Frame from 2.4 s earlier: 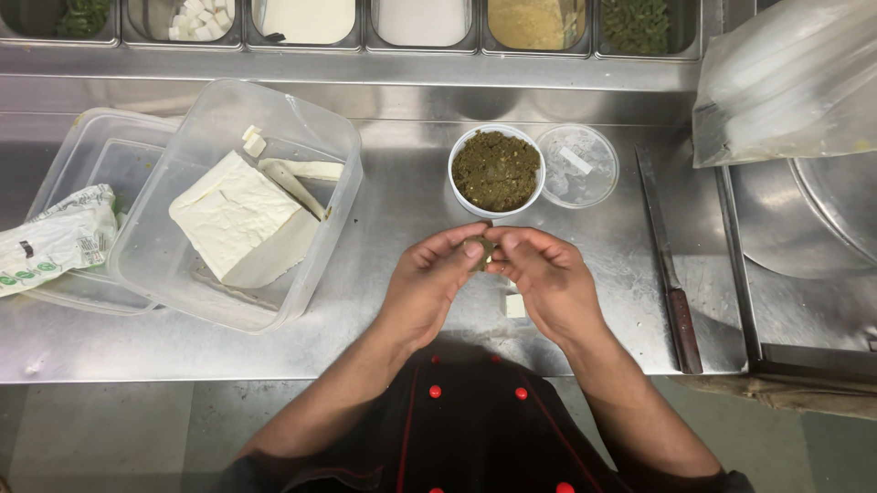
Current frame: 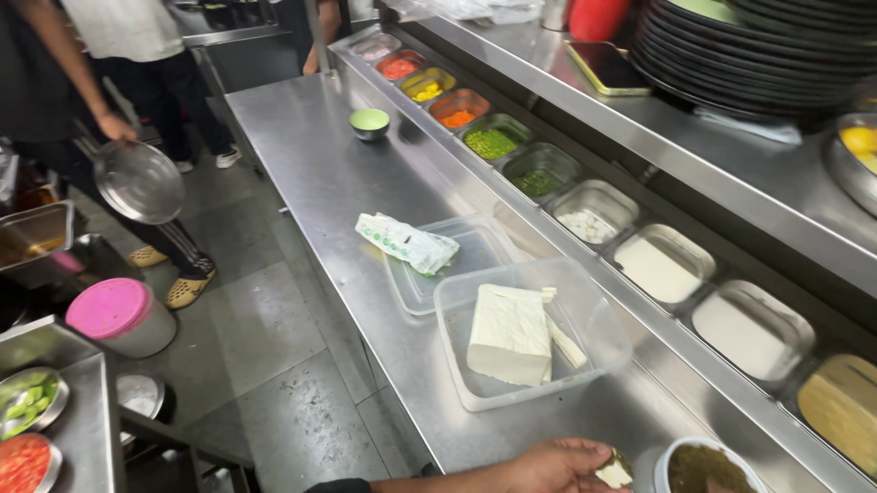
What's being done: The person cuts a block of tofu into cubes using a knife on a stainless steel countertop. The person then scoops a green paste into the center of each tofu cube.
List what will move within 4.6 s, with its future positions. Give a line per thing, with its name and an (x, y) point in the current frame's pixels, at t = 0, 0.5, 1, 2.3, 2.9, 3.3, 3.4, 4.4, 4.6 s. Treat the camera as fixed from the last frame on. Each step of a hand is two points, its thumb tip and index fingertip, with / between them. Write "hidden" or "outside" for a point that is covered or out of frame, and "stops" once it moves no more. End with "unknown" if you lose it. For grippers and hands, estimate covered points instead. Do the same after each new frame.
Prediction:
tofu cube with green paste: (614, 471) (611, 449) (650, 472) outside outside outside outside outside outside
left hand: (603, 444)/(611, 449) (601, 435)/(609, 435) (637, 466)/(646, 456) outside (670, 490)/(679, 486) outside outside outside outside

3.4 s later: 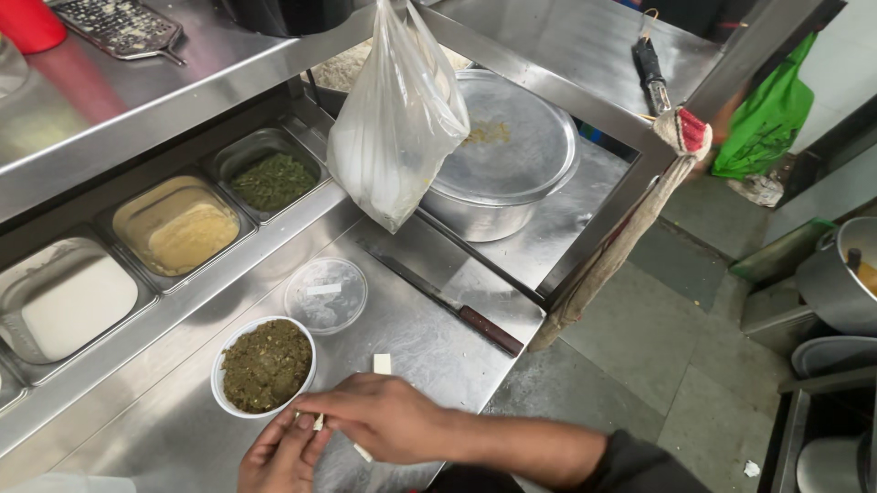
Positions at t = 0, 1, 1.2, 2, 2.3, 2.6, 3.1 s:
tofu cube with green paste: (310, 419) (297, 395) (295, 392) (290, 389) (293, 392) stops
left hand: (307, 420)/(310, 401) (297, 400)/(304, 375) (308, 405)/(304, 377) (300, 393)/(307, 369) (311, 391)/(308, 369) (303, 398)/(299, 366) (309, 397)/(300, 372)
right hand: (349, 421)/(320, 393) (310, 385)/(305, 381) (306, 383)/(307, 380) (312, 389)/(295, 376) (320, 390)/(304, 382) (324, 382)/(311, 374) (319, 396)/(294, 377)

